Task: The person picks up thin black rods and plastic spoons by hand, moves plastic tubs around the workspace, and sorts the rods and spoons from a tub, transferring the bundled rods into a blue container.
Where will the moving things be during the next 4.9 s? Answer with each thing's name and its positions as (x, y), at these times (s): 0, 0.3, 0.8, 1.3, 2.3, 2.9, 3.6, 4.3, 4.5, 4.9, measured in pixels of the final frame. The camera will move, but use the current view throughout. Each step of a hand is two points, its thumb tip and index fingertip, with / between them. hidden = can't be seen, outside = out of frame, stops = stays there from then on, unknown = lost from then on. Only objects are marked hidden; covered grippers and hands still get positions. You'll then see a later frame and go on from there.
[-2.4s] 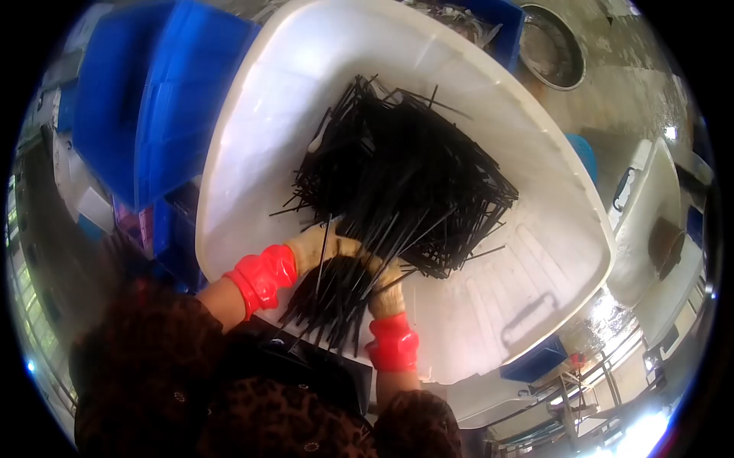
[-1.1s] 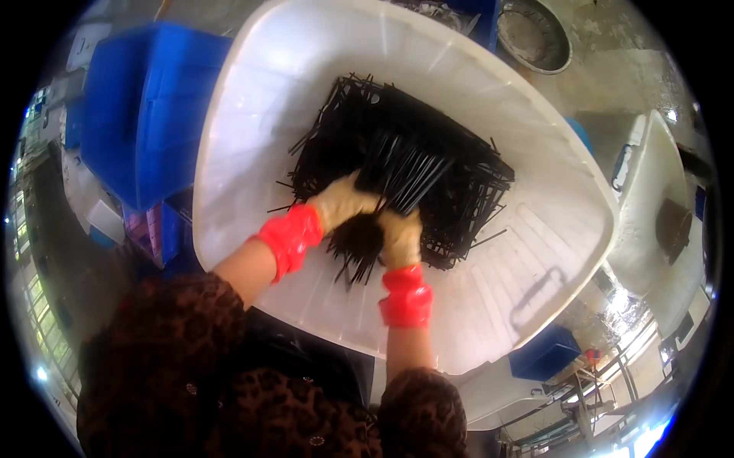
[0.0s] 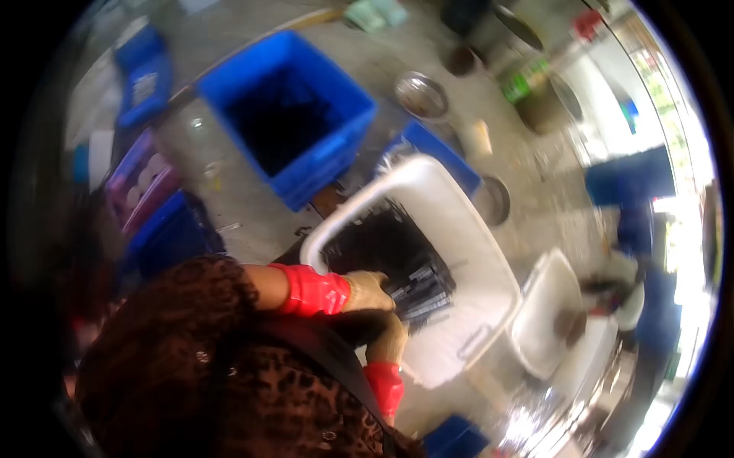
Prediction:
bundle of black rods: (390, 303) (341, 263) (312, 35) hidden hidden hidden hidden hidden hidden hidden
left hand: (384, 306)/(380, 292) (333, 270)/(341, 250) (309, 36)/(314, 39) (295, 89)/(287, 85) (413, 247)/(400, 247) (415, 265)/(404, 260) (429, 261)/(424, 267) (435, 268)/(423, 264) (438, 268)/(425, 263) (446, 259)/(442, 263)
right hand: (378, 319)/(374, 313) (334, 289)/(336, 283) (314, 37)/(314, 33) (301, 102)/(310, 102) (462, 307)/(466, 312) (441, 279)/(446, 272) (444, 285)/(441, 289) (433, 277)/(431, 274) (447, 279)/(441, 275) (448, 271)/(445, 267)

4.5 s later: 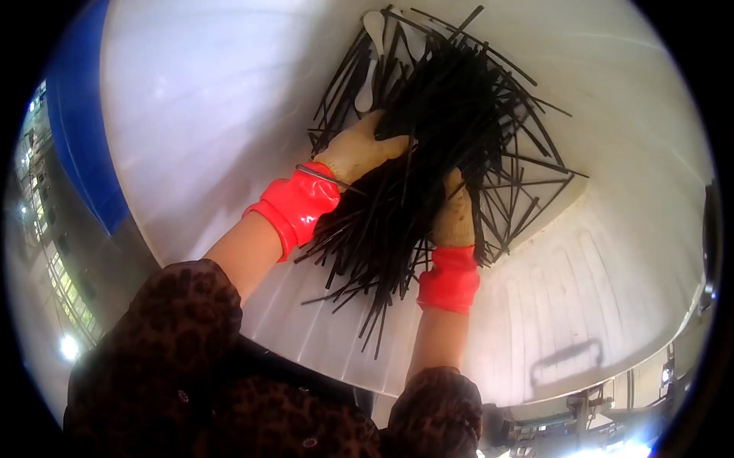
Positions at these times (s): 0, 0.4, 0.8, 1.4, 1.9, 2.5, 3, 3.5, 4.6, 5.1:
bundle of black rods: (415, 163) (426, 150) (413, 134) (438, 138) (425, 136) (424, 164) (423, 182) (459, 150) (466, 148) (436, 217)
left hand: (407, 152)/(384, 133) (418, 120)/(426, 127) (412, 119)/(406, 99) (427, 133)/(425, 111) (430, 136)/(422, 121) (424, 174)/(425, 147) (412, 222)/(418, 195) (444, 188)/(463, 163) (460, 174)/(470, 161) (428, 248)/(440, 219)
right hand: (451, 182)/(435, 166) (439, 160)/(439, 140) (411, 169)/(416, 148) (439, 152)/(453, 133) (429, 168)/(451, 150) (423, 181)/(428, 166) (406, 217)/(434, 193) (457, 174)/(474, 153) (470, 175)/(477, 154) (441, 237)/(435, 230)

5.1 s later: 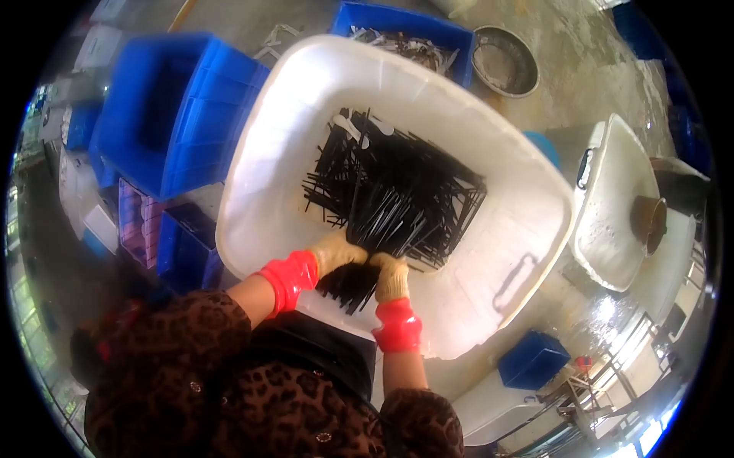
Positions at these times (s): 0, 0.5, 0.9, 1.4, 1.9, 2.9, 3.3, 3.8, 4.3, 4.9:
bundle of black rods: (373, 246) (356, 215) (141, 84) hidden hidden hidden hidden hidden hidden hidden
bundle of black rods: hidden hidden hidden (388, 193) (388, 193) (363, 183) (364, 185) (371, 194) (387, 200) (369, 208)
left hand: (371, 264)/(376, 247) (335, 242)/(352, 199) (139, 103)/(151, 85) (172, 140)/(169, 132) (305, 197)/(307, 196) (367, 160)/(350, 150) (345, 169)/(318, 155) (365, 174)/(355, 179) (384, 196)/(386, 194) (373, 212)/(370, 203)
right hand: (378, 263)/(373, 259) (370, 248)/(367, 237) (155, 82)/(154, 82) (158, 175)/(175, 147) (426, 241)/(432, 242) (373, 225)/(387, 211) (460, 182)/(472, 176) (394, 202)/(403, 206) (394, 213)/(395, 208) (369, 227)/(369, 225)

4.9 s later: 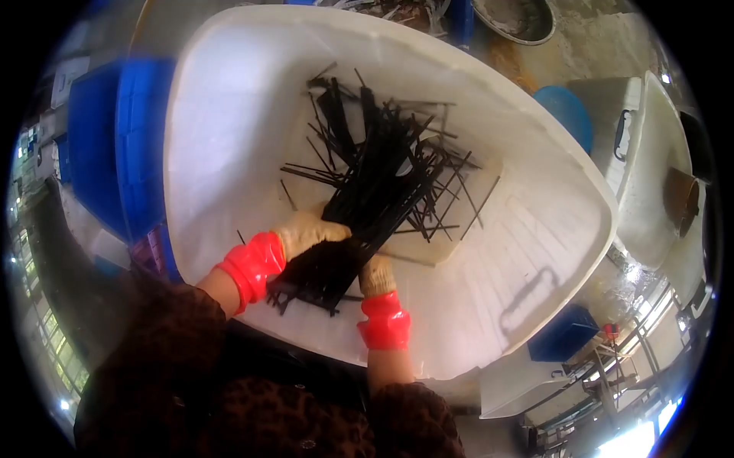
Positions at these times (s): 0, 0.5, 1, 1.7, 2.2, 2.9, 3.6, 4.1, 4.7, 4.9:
bundle of black rods: (356, 223) (400, 173) (400, 138) (383, 202) (379, 180) (181, 109) hidden hidden hidden hidden
bundle of black rods with white spoons: hidden hidden hidden hidden hidden (362, 162) (362, 162) (362, 162) (340, 153) (361, 139)
left hand: (356, 241)/(356, 219) (392, 194)/(399, 172) (397, 148)/(402, 141) (379, 238)/(383, 218) (348, 247)/(360, 204) (166, 135)/(169, 118) (220, 224)/(233, 205) (351, 218)/(353, 233) (338, 178)/(339, 186) (324, 175)/(318, 182)
right hand: (355, 249)/(356, 243) (401, 190)/(403, 172) (410, 148)/(406, 141) (389, 241)/(384, 226) (382, 234)/(377, 225) (182, 149)/(187, 134) (337, 227)/(336, 218) (493, 214)/(495, 222) (400, 173)/(414, 152) (456, 140)/(468, 120)

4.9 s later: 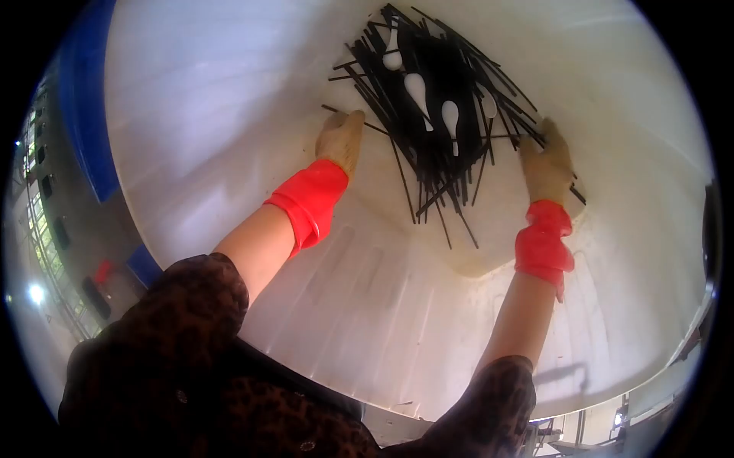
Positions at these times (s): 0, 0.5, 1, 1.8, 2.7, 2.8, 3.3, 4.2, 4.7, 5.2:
large white plastic tub: (424, 177) (424, 177) (424, 177) (424, 177) (424, 177) (424, 177) (424, 177) (424, 177) (424, 177) (415, 154)
bundle of black rods with white spoons: (430, 105) (361, 126) (342, 107) (307, 250) (302, 303) (302, 300) (321, 329) (277, 303) (183, 254) hidden
left hand: (362, 123)/(352, 126) (388, 122)/(390, 134) (355, 114)/(341, 91) (334, 207)/(351, 194) (316, 275)/(315, 257) (317, 271)/(318, 254) (331, 317)/(333, 296) (284, 313)/(280, 278) (186, 242)/(170, 225) (247, 264)/(234, 242)
right hand: (529, 144)/(549, 129) (393, 157)/(414, 142) (463, 101)/(474, 80) (338, 208)/(351, 187) (315, 269)/(315, 258) (314, 271)/(316, 256) (343, 294)/(338, 294) (307, 274)/(300, 275) (207, 257)/(205, 240) (334, 239)/(335, 234)

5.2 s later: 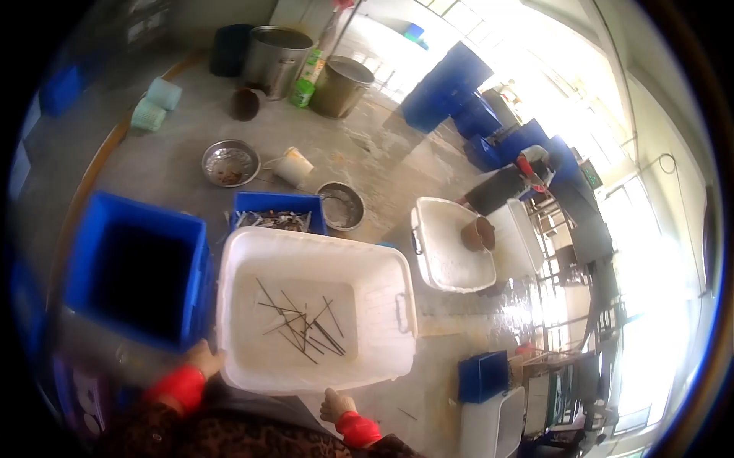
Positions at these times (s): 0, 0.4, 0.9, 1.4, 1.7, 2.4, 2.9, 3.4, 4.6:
large white plastic tub: (315, 311) (315, 295) (320, 290) (325, 248) (314, 268) (288, 316) (302, 372) stops
small bunch of black rods: (307, 326) (307, 326) (307, 326) (307, 326) (307, 326) (307, 326) (307, 326) (333, 333) (307, 339)
left hand: (227, 362)/(208, 358) (207, 318)/(204, 303) (245, 309)/(244, 278) (208, 299)/(199, 276) (211, 314)/(196, 304) (175, 351)/(162, 353) (259, 371)/(249, 362) (301, 358)/(295, 358) (321, 350)/(314, 362)
right hand: (316, 396)/(313, 394) (322, 352)/(315, 357) (285, 380)/(296, 363) (322, 348)/(318, 341) (345, 349)/(331, 349) (307, 397)/(297, 405) (353, 375)/(350, 377) (340, 370)/(347, 361) (309, 364)/(313, 364)

